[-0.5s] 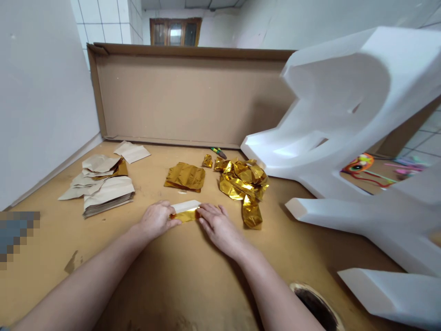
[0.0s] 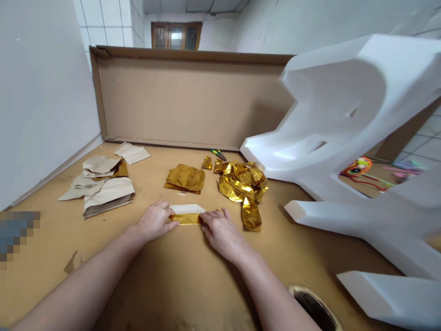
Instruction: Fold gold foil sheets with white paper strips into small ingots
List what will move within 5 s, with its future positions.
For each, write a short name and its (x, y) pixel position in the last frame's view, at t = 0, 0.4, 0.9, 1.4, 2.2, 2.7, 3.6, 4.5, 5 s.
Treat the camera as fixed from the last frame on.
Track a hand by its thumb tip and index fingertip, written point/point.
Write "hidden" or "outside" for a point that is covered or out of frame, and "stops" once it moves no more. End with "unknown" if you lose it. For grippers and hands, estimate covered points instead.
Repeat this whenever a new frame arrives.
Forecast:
left hand: (176, 221)/(173, 218) (176, 222)/(177, 223) (189, 239)/(188, 219) (190, 244)/(191, 221) (189, 243)/(192, 217) (189, 246)/(191, 223) (191, 244)/(191, 222) (177, 219)/(181, 225) (175, 216)/(179, 221)
right hand: (205, 225)/(198, 223) (202, 229)/(200, 230) (204, 225)/(199, 229) (206, 225)/(198, 226) (199, 215)/(199, 219) (196, 215)/(199, 216) (196, 218)/(190, 221) (199, 219)/(191, 221) (200, 216)/(194, 218)

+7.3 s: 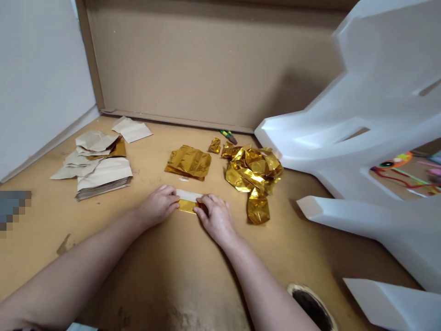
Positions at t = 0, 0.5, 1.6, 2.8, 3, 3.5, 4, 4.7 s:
left hand: (177, 202)/(177, 207) (179, 204)/(181, 208) (193, 229)/(194, 215) (175, 196)/(183, 193) (173, 197)/(178, 192) (172, 193)/(175, 186) (171, 193)/(176, 185) (172, 191)/(173, 190)
right hand: (196, 206)/(194, 202) (199, 203)/(194, 201) (208, 199)/(203, 196) (202, 198)/(198, 193) (202, 198)/(198, 192) (201, 197)/(195, 191) (201, 197)/(195, 192) (202, 198)/(199, 199)

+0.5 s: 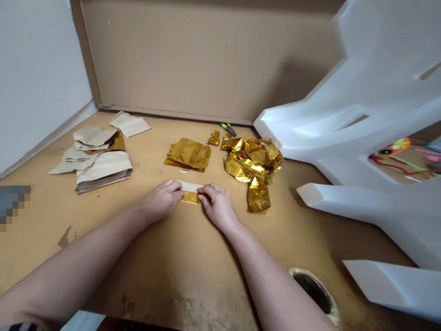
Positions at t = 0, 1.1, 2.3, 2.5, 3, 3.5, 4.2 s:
left hand: (180, 195)/(182, 200) (195, 220)/(196, 206) (176, 188)/(184, 185) (174, 189)/(180, 184) (173, 185)/(176, 179) (173, 186)/(177, 178) (173, 184)/(174, 183)
right hand: (200, 194)/(195, 193) (210, 190)/(205, 188) (203, 189)/(199, 185) (203, 189)/(199, 184) (203, 189)/(197, 183) (202, 189)/(196, 184) (203, 189)/(201, 191)

